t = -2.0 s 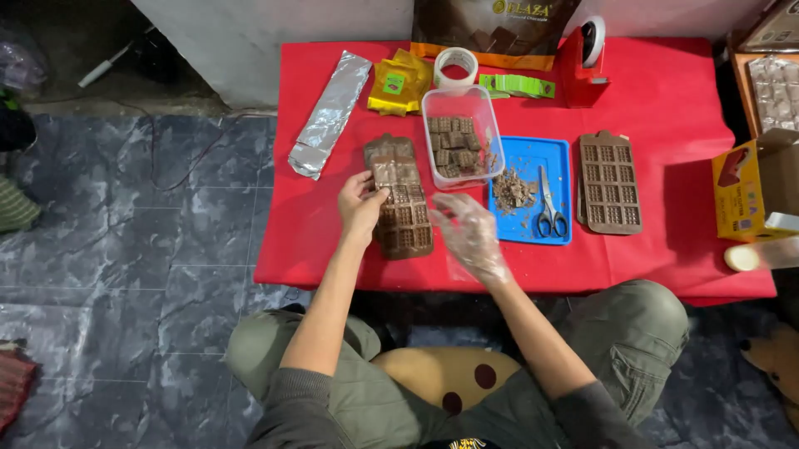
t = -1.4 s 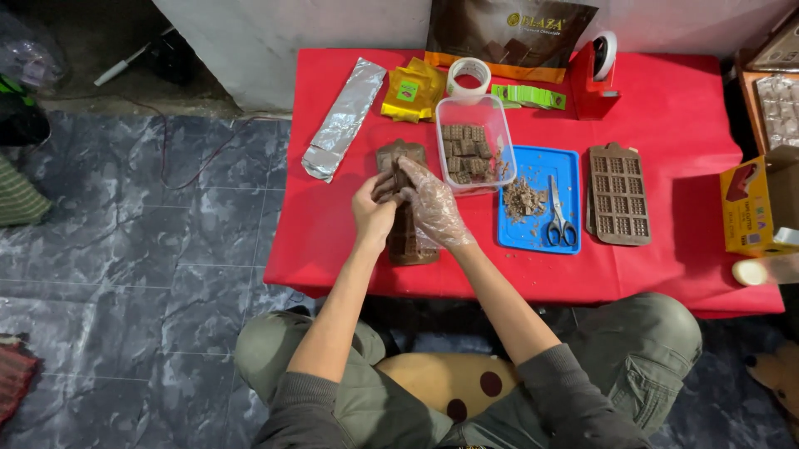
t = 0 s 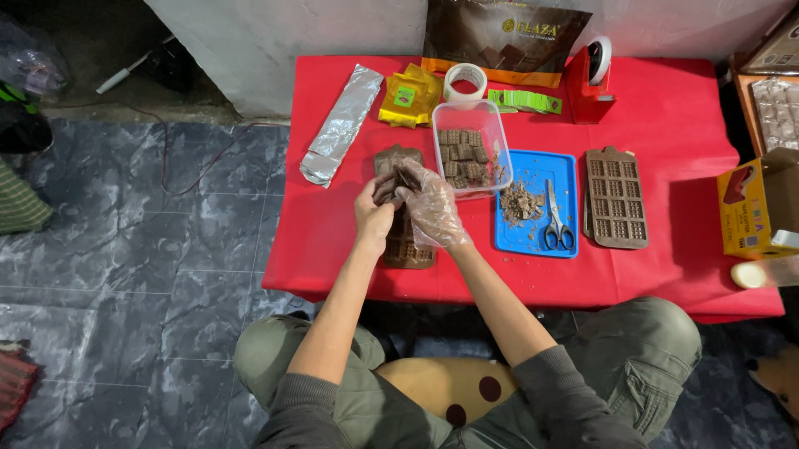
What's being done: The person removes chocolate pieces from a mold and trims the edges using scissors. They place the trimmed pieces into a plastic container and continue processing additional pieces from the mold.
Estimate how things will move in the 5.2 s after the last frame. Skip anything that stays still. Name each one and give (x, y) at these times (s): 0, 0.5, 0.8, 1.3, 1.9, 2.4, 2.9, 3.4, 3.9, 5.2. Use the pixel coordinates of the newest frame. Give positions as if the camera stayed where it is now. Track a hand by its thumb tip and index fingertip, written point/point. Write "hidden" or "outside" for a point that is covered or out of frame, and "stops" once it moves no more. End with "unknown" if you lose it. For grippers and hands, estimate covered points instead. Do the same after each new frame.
small chocolate piece: hidden (405, 178) (404, 177) (409, 174) (495, 180) (542, 188) (528, 187) (531, 184) (535, 173) (533, 170)
left hand: (406, 188)/(394, 173) (403, 198)/(395, 174) (402, 201)/(395, 175) (400, 201)/(392, 174) (402, 179)/(381, 172) (535, 183)/(527, 167) (546, 182)/(540, 181) (545, 187)/(541, 176) (548, 176)/(543, 164) (543, 168)/(535, 155)
right hand: (395, 187)/(401, 159) (399, 184)/(398, 160) (398, 183)/(397, 161) (405, 177)/(402, 161) (496, 184)/(499, 169) (547, 199)/(555, 178) (556, 200)/(571, 182) (555, 234)/(559, 226) (572, 235)/(572, 222) (544, 229)/(547, 216)

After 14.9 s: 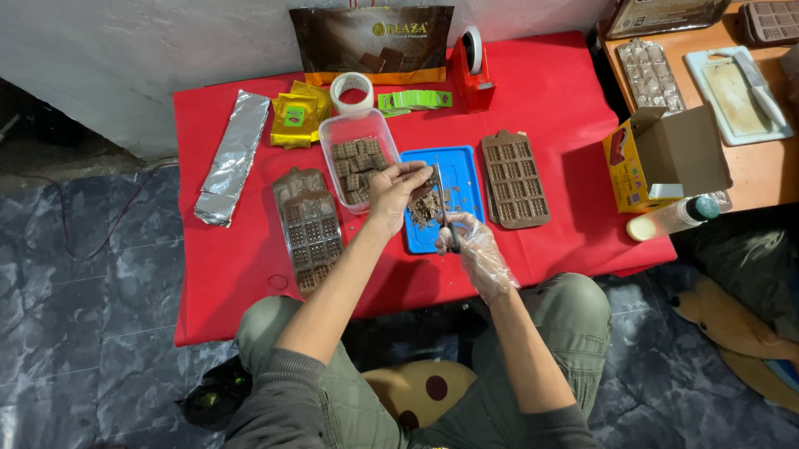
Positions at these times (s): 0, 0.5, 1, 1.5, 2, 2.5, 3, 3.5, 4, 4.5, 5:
black-handled scissors: (444, 215) (444, 215) (452, 210) (444, 213) (444, 213) (445, 215) (445, 215) (447, 214) (444, 215) (460, 204) (460, 205)
left hand: (433, 167)/(423, 163) (434, 170)/(425, 165) (426, 166)/(423, 162) (430, 169)/(422, 160) (430, 170)/(423, 161) (430, 170)/(424, 161) (432, 173)/(425, 163) (431, 173)/(422, 167) (431, 169)/(423, 163) (431, 170)/(425, 168) (432, 183)/(428, 177)
right hand: (437, 232)/(440, 219) (438, 231)/(442, 220) (444, 225)/(448, 212) (437, 231)/(441, 215) (440, 231)/(441, 215) (439, 231)/(442, 216) (439, 230)/(443, 217) (440, 229)/(446, 217) (437, 236)/(438, 216) (444, 220)/(454, 205) (456, 224)/(459, 212)

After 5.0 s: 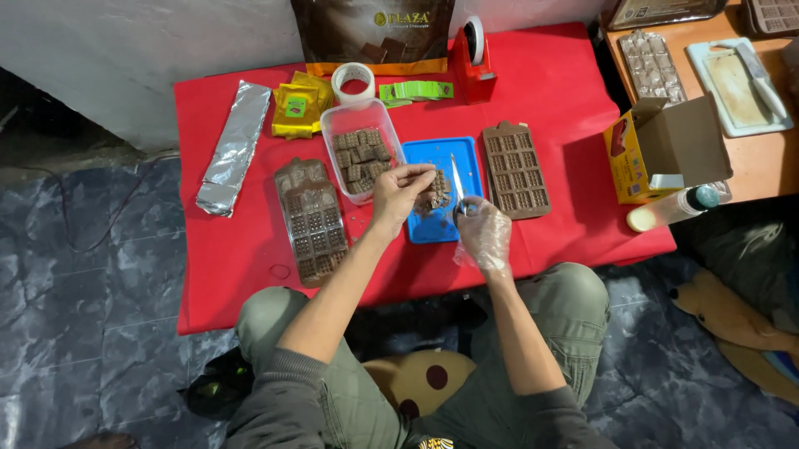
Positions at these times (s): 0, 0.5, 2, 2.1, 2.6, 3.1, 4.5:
black-handled scissors: (461, 196) (459, 204) (450, 214) stops
left hand: (434, 173)/(429, 167) (434, 191)/(430, 186) (311, 167)/(302, 156) (305, 166)/(297, 154) (301, 178)/(291, 165) (306, 195)/(283, 183) (301, 216)/(281, 210)
right hand: (457, 215)/(460, 203) (462, 222)/(465, 209) (348, 167)/(348, 145) (347, 167)/(347, 149) (352, 171)/(347, 169) (335, 148)/(342, 139) (329, 230)/(332, 207)

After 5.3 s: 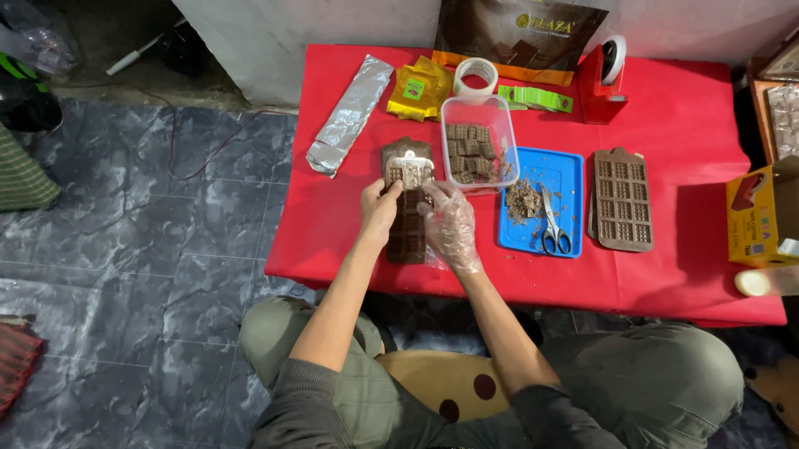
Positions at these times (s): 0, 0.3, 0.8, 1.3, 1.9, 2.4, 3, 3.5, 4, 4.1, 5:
black-handled scissors: (552, 226) (552, 226) (552, 226) (552, 226) (552, 226) (552, 226) (552, 226) (552, 226) (555, 223) (557, 221) (578, 221)
small chocolate piece: hidden hidden hidden hidden (430, 178) (458, 169) (524, 179) (541, 196) (547, 194) (548, 194) (543, 184)
left hand: (404, 182)/(395, 178) (407, 182)/(394, 177) (408, 182)/(392, 171) (414, 183)/(397, 171) (413, 181)/(397, 167) (404, 177)/(389, 166) (462, 154)/(440, 139) (539, 191)/(534, 185) (557, 189)/(550, 180) (560, 190)/(553, 180) (558, 182)/(549, 173)
right hand: (417, 204)/(422, 186) (409, 196)/(415, 165) (409, 195)/(419, 164) (412, 188)/(421, 159) (424, 182)/(425, 161) (440, 177)/(448, 158) (520, 187)/(532, 165) (544, 214)/(563, 181) (552, 241)/(560, 226) (558, 242)/(560, 225) (563, 239)/(568, 222)

